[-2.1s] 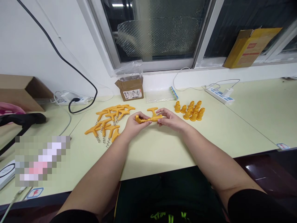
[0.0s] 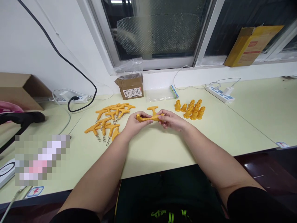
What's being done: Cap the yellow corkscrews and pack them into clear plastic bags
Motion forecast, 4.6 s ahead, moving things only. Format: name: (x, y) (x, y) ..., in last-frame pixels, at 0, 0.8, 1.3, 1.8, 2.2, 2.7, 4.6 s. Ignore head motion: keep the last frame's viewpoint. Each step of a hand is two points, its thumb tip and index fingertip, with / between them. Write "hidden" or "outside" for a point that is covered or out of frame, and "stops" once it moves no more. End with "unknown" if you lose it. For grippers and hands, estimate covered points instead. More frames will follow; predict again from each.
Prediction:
yellow T-handle corkscrew: (142, 118) (161, 107) (159, 107) (159, 108) (158, 103) stops
yellow plastic corkscrew cap: (158, 117) (171, 108) (163, 114) (162, 115) (159, 108) stops
yellow T-handle corkscrew: (115, 134) (122, 131) (125, 132) (130, 127) (138, 125) (152, 122) hidden
left hand: (154, 122)/(150, 119) (136, 121)/(133, 118) (129, 136)/(134, 128) (133, 131)/(138, 125) (139, 123)/(142, 120) (145, 112)/(139, 112) (151, 130)/(152, 131)
right hand: (157, 117)/(158, 117) (165, 110)/(168, 108) (165, 120)/(163, 113) (164, 117)/(165, 117) (162, 117)/(161, 109) (152, 124)/(152, 121) unknown

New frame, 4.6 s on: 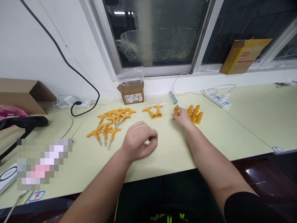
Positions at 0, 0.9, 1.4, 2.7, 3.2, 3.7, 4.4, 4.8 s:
yellow T-handle corkscrew: hidden (165, 124) (173, 118) (160, 116) (162, 120) (161, 118) (162, 120) (159, 118)
yellow plastic corkscrew cap: hidden (157, 127) (150, 120) (150, 120) (149, 122) stops
left hand: (153, 134)/(153, 136) (161, 132)/(157, 124) (151, 121)/(148, 119) (151, 120)/(149, 119) (153, 123)/(151, 121) (154, 126)/(149, 121) stops

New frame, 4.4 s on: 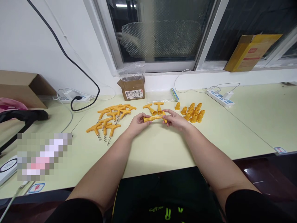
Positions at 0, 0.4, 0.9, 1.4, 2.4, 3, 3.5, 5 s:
yellow T-handle corkscrew: (162, 117) (160, 115) (162, 118) (163, 119) (161, 119) (162, 116) (162, 114) (143, 109)
left hand: (153, 122)/(149, 118) (152, 122)/(148, 119) (153, 123)/(150, 119) (154, 123)/(150, 119) (149, 114)/(149, 121) (152, 122)/(149, 116) (151, 120)/(147, 115) (147, 119)/(148, 111)
right hand: (161, 117)/(161, 114) (163, 115)/(163, 117) (163, 113)/(164, 119) (161, 114)/(164, 118) (162, 117)/(161, 111) (163, 115)/(163, 109) (164, 112)/(164, 111) (168, 115)/(171, 105)

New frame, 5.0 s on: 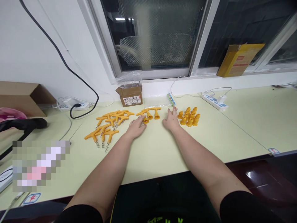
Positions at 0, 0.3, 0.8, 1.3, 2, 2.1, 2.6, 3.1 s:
yellow T-handle corkscrew: hidden hidden (118, 119) (131, 114) (143, 120) (143, 121) (143, 124) (144, 126)
yellow plastic corkscrew cap: (175, 110) (173, 111) (170, 114) (166, 118) (157, 121) (156, 121) (157, 123) (158, 129)
left hand: (145, 125)/(146, 116) (130, 120)/(129, 115) (124, 120)/(123, 119) (133, 115)/(128, 110) (144, 120)/(141, 118) (145, 121)/(142, 119) (149, 123)/(144, 124) (154, 130)/(145, 127)
right hand: (165, 120)/(168, 110) (166, 119)/(167, 110) (166, 120)/(165, 116) (158, 119)/(163, 118) (157, 125)/(155, 119) (156, 125)/(154, 120) (156, 125)/(153, 122) (154, 124)/(154, 129)

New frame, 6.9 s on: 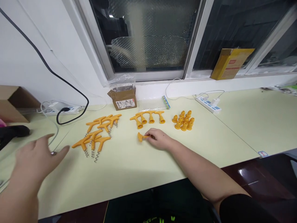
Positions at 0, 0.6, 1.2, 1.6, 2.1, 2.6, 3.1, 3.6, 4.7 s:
yellow T-handle corkscrew: (142, 137) (149, 134) (141, 129) (141, 129) (141, 129) (141, 129) (141, 130) stops
yellow plastic corkscrew cap: (178, 125) (178, 125) (177, 126) (173, 125) (172, 121) (162, 129) (160, 129) (155, 131) (153, 131)
left hand: (75, 141)/(64, 132) (151, 135)/(151, 134) (145, 128)/(141, 129) (146, 129)/(141, 129) (146, 129)/(141, 129) (146, 130)/(141, 129) (147, 130)/(142, 129) (149, 133)/(141, 130) (148, 133)/(139, 131)
right hand: (148, 138)/(145, 138) (158, 127)/(158, 126) (177, 126)/(176, 124) (173, 128)/(169, 124) (170, 124)/(168, 119) (160, 133)/(161, 126) (157, 133)/(157, 129) (154, 134)/(156, 131) (154, 134)/(155, 130)

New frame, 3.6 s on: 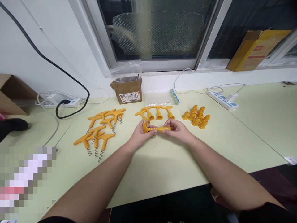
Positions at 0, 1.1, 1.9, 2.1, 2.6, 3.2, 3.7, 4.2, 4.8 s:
yellow T-handle corkscrew: (148, 128) (147, 129) (150, 133) (148, 131) (149, 133) (150, 133) (149, 135) (148, 132) (160, 125)
yellow plastic corkscrew cap: (165, 129) (163, 129) (166, 133) (164, 129) (165, 132) (164, 132) (166, 134) (164, 133) (173, 127)
left hand: (158, 131)/(148, 127) (157, 131)/(146, 128) (161, 136)/(150, 135) (159, 133)/(147, 132) (160, 136)/(149, 135) (160, 135)/(149, 135) (160, 135)/(152, 139) (158, 131)/(150, 134) (128, 120)/(126, 115)
right hand: (163, 132)/(165, 129) (163, 133)/(164, 127) (163, 126)/(163, 132) (163, 132)/(163, 128) (163, 126)/(165, 131) (162, 126)/(166, 133) (162, 128)/(166, 137) (162, 129)/(166, 135) (172, 128)/(179, 126)

